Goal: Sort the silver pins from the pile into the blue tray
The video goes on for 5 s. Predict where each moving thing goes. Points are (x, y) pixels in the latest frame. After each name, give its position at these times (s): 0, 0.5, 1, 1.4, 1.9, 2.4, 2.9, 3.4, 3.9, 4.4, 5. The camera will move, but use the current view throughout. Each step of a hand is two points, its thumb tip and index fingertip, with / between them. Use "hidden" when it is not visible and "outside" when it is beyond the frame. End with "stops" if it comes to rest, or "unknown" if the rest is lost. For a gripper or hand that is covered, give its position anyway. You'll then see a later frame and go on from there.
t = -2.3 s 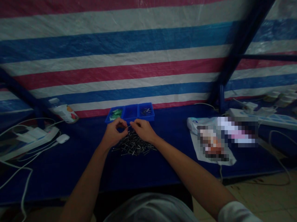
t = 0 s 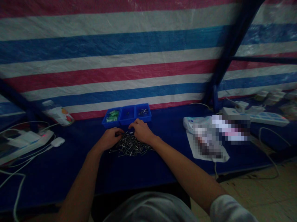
silver pin: hidden hidden hidden (127, 127) (126, 127) (126, 125) (127, 121) (144, 111) hidden hidden hidden
left hand: (121, 135)/(125, 134) (121, 134)/(124, 135) (124, 129)/(125, 128) (125, 127)/(125, 127) (125, 128)/(126, 128) (126, 128)/(126, 129) (122, 124)/(122, 126) (122, 125)/(122, 126) (126, 133)/(127, 133) stops
right hand: (136, 129)/(129, 128) (135, 127)/(131, 126) (133, 126)/(130, 126) (133, 129)/(128, 128) (130, 130)/(127, 128) (129, 130)/(125, 126) (131, 119)/(130, 121) (141, 112)/(141, 116) (139, 131)/(135, 129) stops

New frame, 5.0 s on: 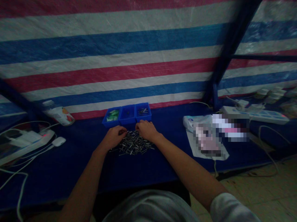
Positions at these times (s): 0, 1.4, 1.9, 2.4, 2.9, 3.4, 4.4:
silver pin: hidden (127, 125) (126, 119) (144, 111) hidden hidden hidden
left hand: (127, 131)/(128, 132) (127, 128)/(127, 129) (126, 125)/(126, 125) (125, 125)/(125, 126) (127, 131)/(127, 132) (126, 131)/(127, 130) (127, 129)/(125, 122)
right hand: (139, 129)/(137, 129) (132, 127)/(127, 124) (132, 122)/(127, 119) (142, 112)/(142, 117) (132, 130)/(131, 129) (129, 132)/(129, 130) (130, 128)/(126, 127)

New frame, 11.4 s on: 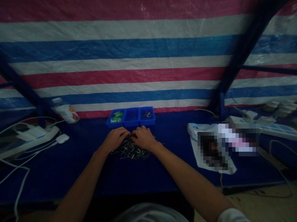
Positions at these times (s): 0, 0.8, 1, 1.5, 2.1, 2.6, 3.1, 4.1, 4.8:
silver pin: hidden hidden hidden (131, 129) (129, 130) (140, 119) (148, 116) hidden hidden
left hand: (129, 133)/(129, 136) (133, 136)/(132, 135) (132, 135)/(133, 135) (131, 132)/(130, 133) (131, 132)/(128, 132) (122, 125)/(122, 121) (127, 129)/(127, 128) (121, 134)/(126, 132) (122, 137)/(127, 135)
right hand: (132, 137)/(132, 136) (131, 131)/(127, 132) (131, 129)/(127, 129) (133, 127)/(130, 125) (130, 128)/(133, 134) (144, 116)/(143, 122) (149, 115)/(149, 121) (229, 168)/(227, 164) (137, 145)/(134, 141)

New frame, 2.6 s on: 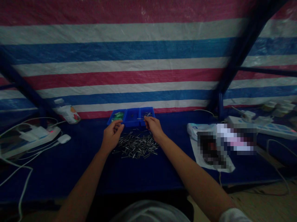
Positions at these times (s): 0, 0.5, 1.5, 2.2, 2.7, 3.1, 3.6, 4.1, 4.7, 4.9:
silver pin: (141, 119) (148, 116) hidden hidden hidden hidden hidden hidden hidden hidden
left hand: (123, 125)/(123, 121) (127, 129)/(127, 128) (122, 134)/(127, 132) (123, 136)/(128, 134) (124, 137)/(129, 136) (125, 136)/(129, 135) (128, 132)/(130, 135) (128, 130)/(129, 134) (127, 130)/(127, 132) (127, 130)/(128, 132)
right hand: (144, 116)/(144, 122) (149, 115)/(149, 121) (227, 166)/(225, 162) (137, 144)/(135, 140) (133, 137)/(131, 138) (133, 137)/(131, 137) (131, 134)/(131, 133) (131, 131)/(129, 131) (180, 139)/(183, 138) (165, 134)/(166, 133)

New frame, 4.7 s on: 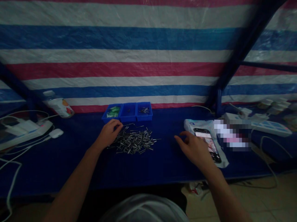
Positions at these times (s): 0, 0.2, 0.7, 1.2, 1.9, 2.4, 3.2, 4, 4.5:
silver pin: (125, 125) (126, 126) (127, 124) (127, 125) (138, 121) hidden hidden hidden hidden
silver pin: hidden hidden hidden hidden hidden hidden (125, 128) (142, 111) hidden
left hand: (123, 126)/(123, 127) (123, 126)/(123, 127) (123, 124)/(123, 125) (125, 125)/(125, 126) (120, 122)/(121, 123) (117, 129)/(121, 127) (121, 129)/(124, 129) stops
right hand: (177, 136)/(180, 135) (162, 130)/(162, 130) (129, 120)/(133, 128) (130, 122)/(131, 127) (140, 115)/(142, 122) (140, 127)/(138, 129) (127, 127)/(127, 126) (140, 110)/(143, 118) (134, 119)/(133, 122)

